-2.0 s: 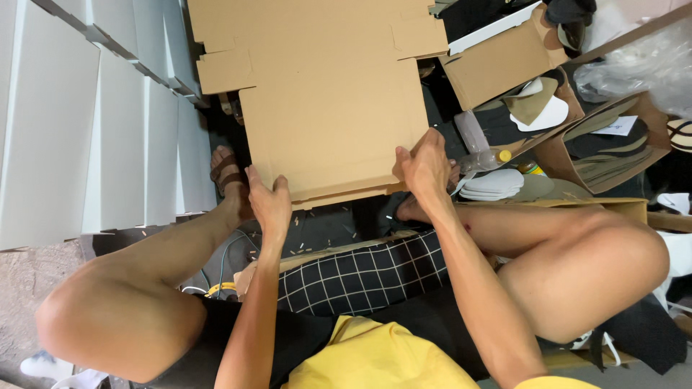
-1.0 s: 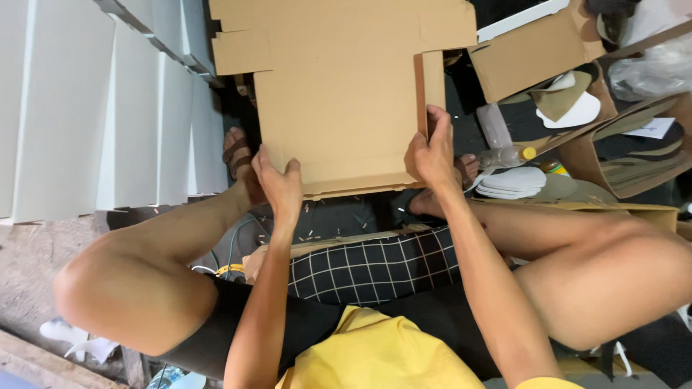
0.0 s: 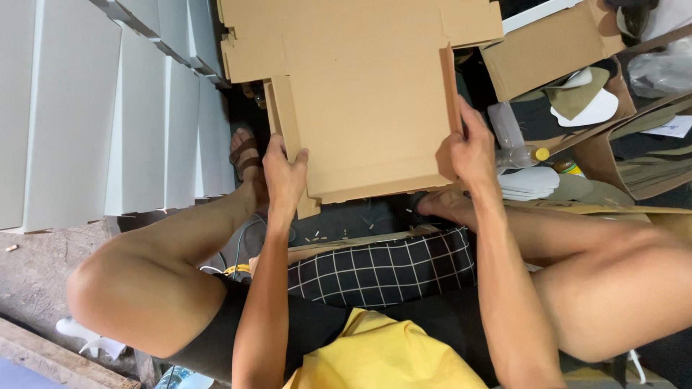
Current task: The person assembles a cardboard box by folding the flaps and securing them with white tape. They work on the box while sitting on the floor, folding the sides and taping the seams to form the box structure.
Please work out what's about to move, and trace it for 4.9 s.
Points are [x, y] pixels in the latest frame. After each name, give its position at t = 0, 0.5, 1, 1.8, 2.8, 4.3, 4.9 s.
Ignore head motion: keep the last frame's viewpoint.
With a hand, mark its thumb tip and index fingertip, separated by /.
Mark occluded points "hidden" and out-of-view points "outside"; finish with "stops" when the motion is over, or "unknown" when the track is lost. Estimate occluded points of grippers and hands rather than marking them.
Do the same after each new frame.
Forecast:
brown and white folding cardboard box: [362, 67] [358, 71] [364, 88] [354, 90] [357, 97] [377, 72] [375, 68]
left hand: [304, 159]/[292, 159] [304, 158]/[301, 143] [317, 217]/[323, 209] [276, 187]/[276, 193] [307, 237]/[310, 229] [325, 137]/[330, 141] [316, 127]/[321, 127]
right hand: [458, 142]/[455, 102] [444, 152]/[443, 110] [478, 182]/[454, 162] [470, 140]/[467, 141] [426, 220]/[438, 210] [389, 140]/[416, 102] [403, 155]/[400, 149]

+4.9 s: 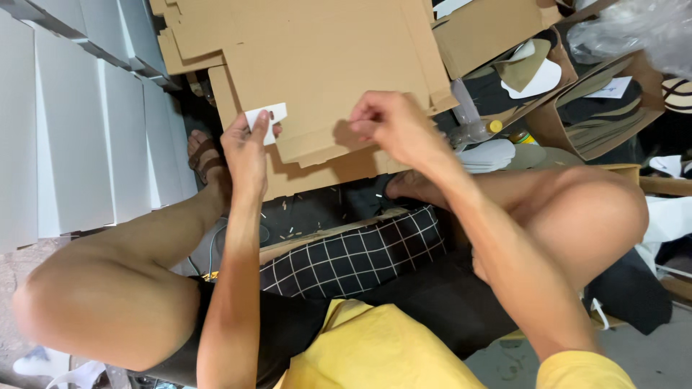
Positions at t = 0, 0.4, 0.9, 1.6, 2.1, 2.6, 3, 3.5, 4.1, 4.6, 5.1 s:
brown and white folding cardboard box: [319, 52] [310, 53] [301, 50] [305, 58] [305, 57] [304, 53] [303, 50] [307, 57] [306, 52] [303, 52] [300, 48]
left hand: [266, 118]/[272, 118] [260, 120]/[261, 118] [282, 142]/[286, 141] [282, 149]/[289, 140] [312, 185]/[289, 146] [284, 149]/[280, 130] [274, 141]/[252, 125] [284, 153]/[290, 143] [283, 149]/[288, 147] [288, 155]/[282, 150] [288, 173]/[280, 160]
right hand: [357, 137]/[353, 131] [446, 138]/[437, 101] [387, 107]/[386, 104] [379, 127]/[374, 128] [365, 165]/[369, 125] [374, 125]/[377, 108] [372, 105]/[399, 84] [369, 131]/[366, 118] [367, 126]/[372, 124] [375, 126]/[372, 123] [380, 160]/[384, 137]

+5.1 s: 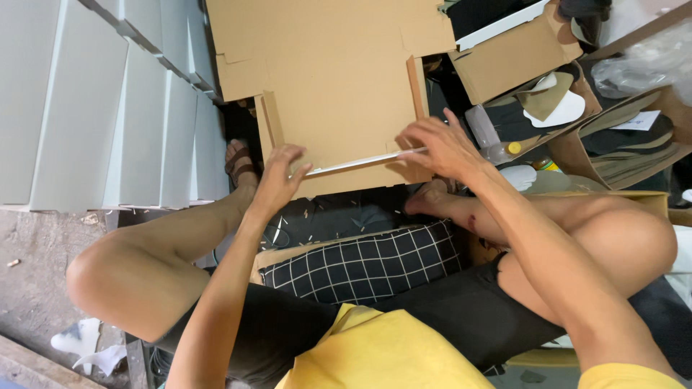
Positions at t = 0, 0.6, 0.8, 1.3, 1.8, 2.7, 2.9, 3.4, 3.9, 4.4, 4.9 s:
brown and white folding cardboard box: [333, 63] [328, 33] [329, 43] [327, 28] [323, 32] [336, 35] [341, 34] [337, 32] [333, 35] [335, 26] [340, 47]
left hand: [313, 171]/[307, 160] [247, 88]/[218, 106] [239, 79]/[221, 92] [253, 75]/[246, 65] [235, 33]/[208, 42] [281, 28]/outside [316, 46]/[293, 18] [301, 48]/[298, 23] [308, 32]/outside [239, 57]/outside [258, 100]/[266, 64]
right hand: [398, 165]/[403, 145] [437, 51]/[471, 48] [428, 35]/[449, 42] [427, 35]/[442, 15] outside [403, 23]/[447, 2] [401, 22]/[447, 3] outside [358, 21]/outside outside [469, 43]/[435, 18]

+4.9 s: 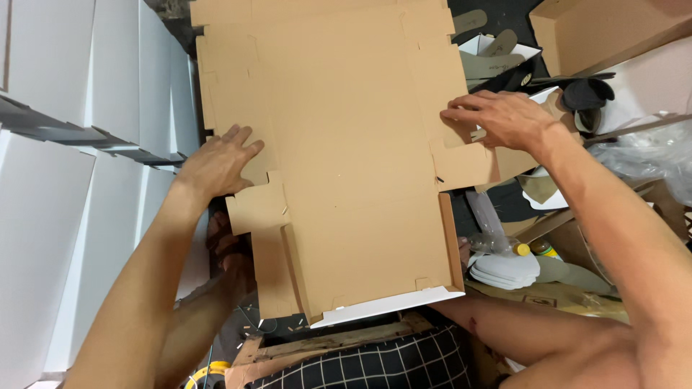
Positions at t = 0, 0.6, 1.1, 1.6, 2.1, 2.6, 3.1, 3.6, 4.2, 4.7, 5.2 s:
left hand: [249, 190]/[260, 150] [256, 198]/[247, 160] [252, 168]/[232, 163] [249, 104]/[230, 56] [249, 106]/[230, 52] [248, 103]/[233, 59] [247, 110]/[242, 56] [231, 46]/[208, 28] [232, 37]/[231, 38] [222, 19]/[210, 21] outside/[256, 5]
right hand: [484, 149]/[450, 121] [469, 138]/[465, 138] [453, 112]/[461, 61] [434, 86]/[442, 47] [432, 50]/[440, 57] [418, 48]/outside [383, 66]/[374, 35] [383, 69]/[376, 37] [382, 69]/[375, 38] stops

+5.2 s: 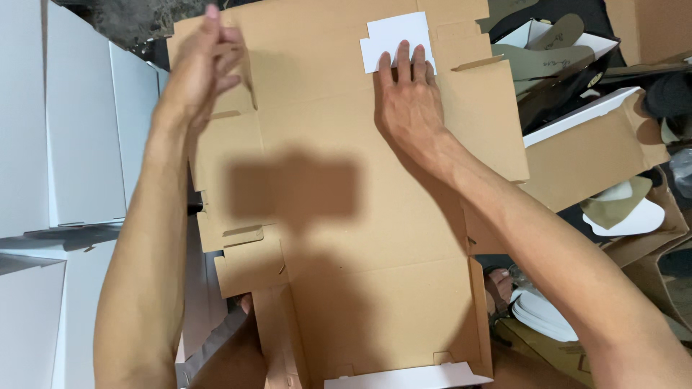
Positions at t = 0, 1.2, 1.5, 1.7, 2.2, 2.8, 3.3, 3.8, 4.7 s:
brown and white folding cardboard box: [359, 178] [357, 222] [381, 230] [419, 245] [440, 256] [467, 281] [435, 267] [432, 258] [428, 266]
left hand: [212, 12]/[231, 45] [200, 157]/[202, 154] [229, 209]/[229, 203] [277, 302]/[273, 271] [249, 273]/[264, 262] [319, 320]/[321, 307] [353, 345]/[359, 338] [364, 332]/[372, 326] [369, 333]/[378, 333]
right hand: [394, 95]/[388, 57] [421, 276]/[410, 249] outside/[359, 357] [388, 388]/[383, 353] [431, 388]/[419, 357] [441, 354]/[452, 354] [429, 375]/[433, 368] [420, 360]/[423, 353] [415, 351]/[415, 346]

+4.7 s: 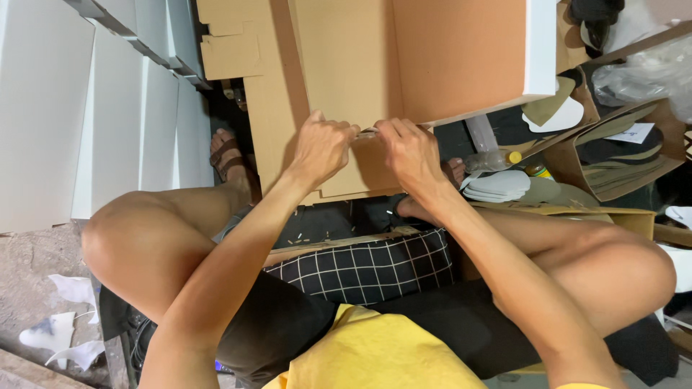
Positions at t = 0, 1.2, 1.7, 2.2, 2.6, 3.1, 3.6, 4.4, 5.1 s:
brown and white folding cardboard box: [395, 67] [390, 83] [384, 78] [387, 78] [388, 79] [388, 80] [392, 80] [388, 79] [381, 74]
left hand: [347, 142]/[354, 147] [343, 155]/[348, 133] [410, 143]/[411, 138] [405, 138]/[419, 136] [411, 141]/[419, 141] [415, 145]/[419, 138] [411, 139]/[414, 136] [412, 137]/[417, 129] [321, 153]/[304, 149]
right hand: [382, 142]/[382, 140] [410, 165]/[407, 146] [412, 162]/[420, 147] [423, 152]/[419, 139] [428, 144]/[421, 139] [423, 154]/[426, 140] [422, 156]/[421, 143] [407, 161]/[406, 156] [322, 151]/[316, 148]

